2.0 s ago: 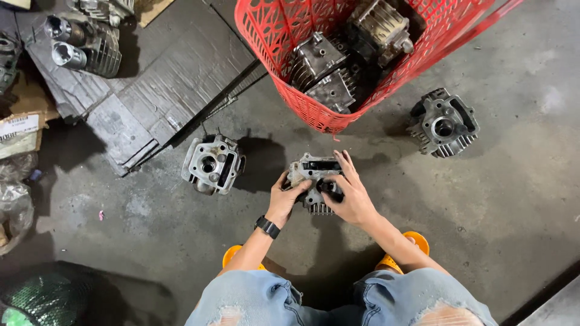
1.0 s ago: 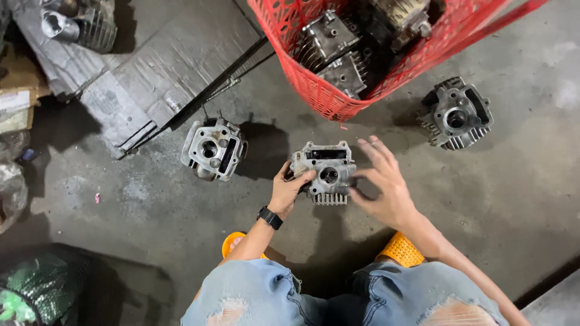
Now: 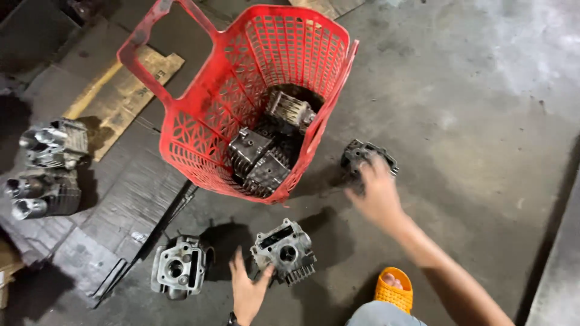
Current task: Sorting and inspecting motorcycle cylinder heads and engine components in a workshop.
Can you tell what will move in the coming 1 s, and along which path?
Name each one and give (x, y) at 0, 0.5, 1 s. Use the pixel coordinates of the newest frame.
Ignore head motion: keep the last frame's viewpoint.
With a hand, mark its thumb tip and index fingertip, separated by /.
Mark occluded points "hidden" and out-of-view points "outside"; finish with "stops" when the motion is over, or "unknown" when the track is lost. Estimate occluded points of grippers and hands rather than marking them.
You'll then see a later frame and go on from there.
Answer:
dark grey finned cylinder head: (367, 163) (361, 160) (363, 195)
left hand: (271, 267)/(245, 248) (300, 287)/(291, 228) (299, 285)/(259, 240)
right hand: (348, 192)/(359, 164) (354, 186)/(363, 140) (363, 218)/(370, 170)

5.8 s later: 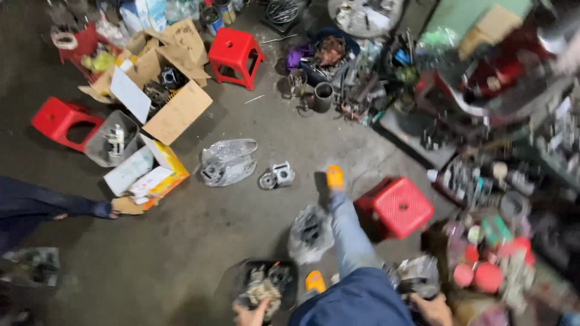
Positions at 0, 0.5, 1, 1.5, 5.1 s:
silver finned cylinder head: hidden hidden (226, 81) (244, 52) hidden
dark grey finned cylinder head: (419, 288) (420, 132) (315, 80) (280, 77) hidden
right hand: (409, 295)/(438, 293) (409, 134)/(433, 124) (310, 84)/(328, 73) (276, 88)/(286, 72) unknown

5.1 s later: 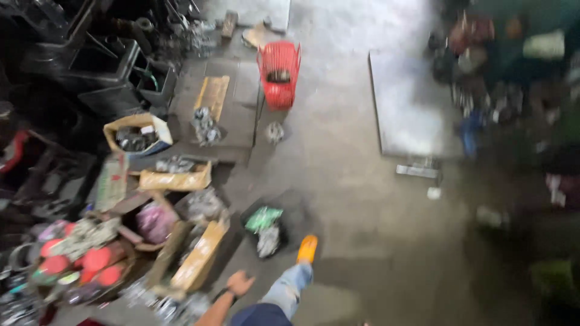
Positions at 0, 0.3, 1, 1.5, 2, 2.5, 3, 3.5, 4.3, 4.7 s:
silver square-faced cylinder head: (275, 132) (275, 132) (275, 132) (275, 132) (291, 132) (346, 125) (357, 126) (355, 227) outside outside
small dark metal plug: hidden hidden (362, 149) (324, 142) (315, 144) hidden hidden hidden hidden hidden
left hand: (257, 278)/(250, 282) (288, 227)/(279, 232) (329, 154)/(325, 159) (327, 139)/(327, 141) (317, 140)/(316, 142) (342, 136)/(336, 152) (357, 135)/(347, 145) (353, 235)/(341, 247) outside outside

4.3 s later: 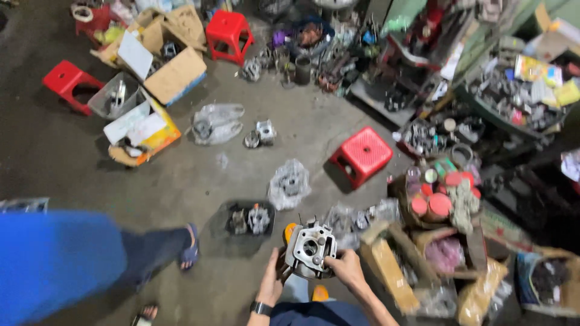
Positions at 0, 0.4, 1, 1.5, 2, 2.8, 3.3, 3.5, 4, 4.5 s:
silver square-faced cylinder head: (311, 249) (298, 155) (288, 63) (282, 91) (267, 79) stops
small dark metal plug: hidden hidden hidden hidden hidden hidden hidden hidden (199, 19) (114, 93)
left hand: (275, 252)/(287, 249) (256, 184)/(265, 184) (285, 118)/(291, 121) unknown
right hand: (327, 258)/(329, 255) (311, 168)/(312, 171) (301, 79)/(302, 80) (290, 99)/(299, 101) (288, 103)/(288, 105) (265, 37)/(266, 44) outside unknown

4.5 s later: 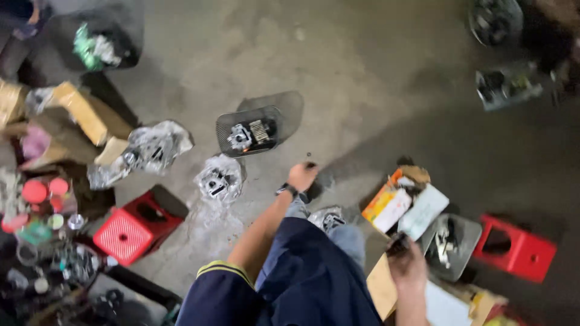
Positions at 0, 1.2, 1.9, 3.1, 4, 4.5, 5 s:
cylinder head with orange cap: (239, 138) (239, 138) (239, 138) (234, 134) (313, 102) (345, 130) (363, 177)
small dark metal plug: (398, 245) (372, 21) (314, 95) (305, 66) hidden hidden (338, 170)
left hand: (315, 169)/(312, 168) (358, 184)/(360, 185) (364, 167)/(367, 166) (302, 63)/(303, 71) (320, 105)/(319, 109) (347, 122)/(349, 134) (374, 179)/(376, 187)
right hand: (410, 239)/(404, 237) (364, 10)/(364, 16) (304, 100)/(306, 102) (239, 118)/(224, 136) (292, 103)/(298, 113) unknown

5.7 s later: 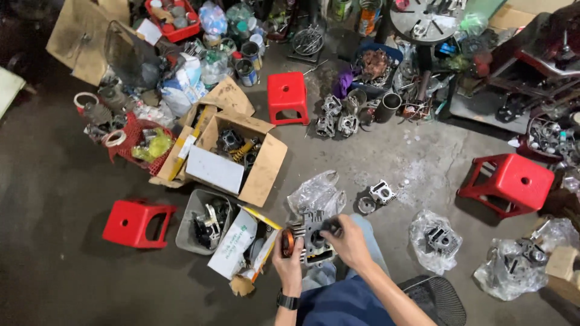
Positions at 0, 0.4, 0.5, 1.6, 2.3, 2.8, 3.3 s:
cylinder head with orange cap: (310, 239) (285, 199) (286, 177) outside outside outside outside
small dark metal plug: (332, 226) (305, 194) (315, 177) (360, 1) hidden hidden hidden
left hand: (298, 239)/(287, 230) (274, 210)/(264, 204) (276, 193)/(266, 189) (289, 11)/(287, 11) outside unknown
right hand: (323, 233)/(332, 224) (301, 202)/(307, 195) (309, 184)/(313, 178) outside outside/(291, 4) outside outside

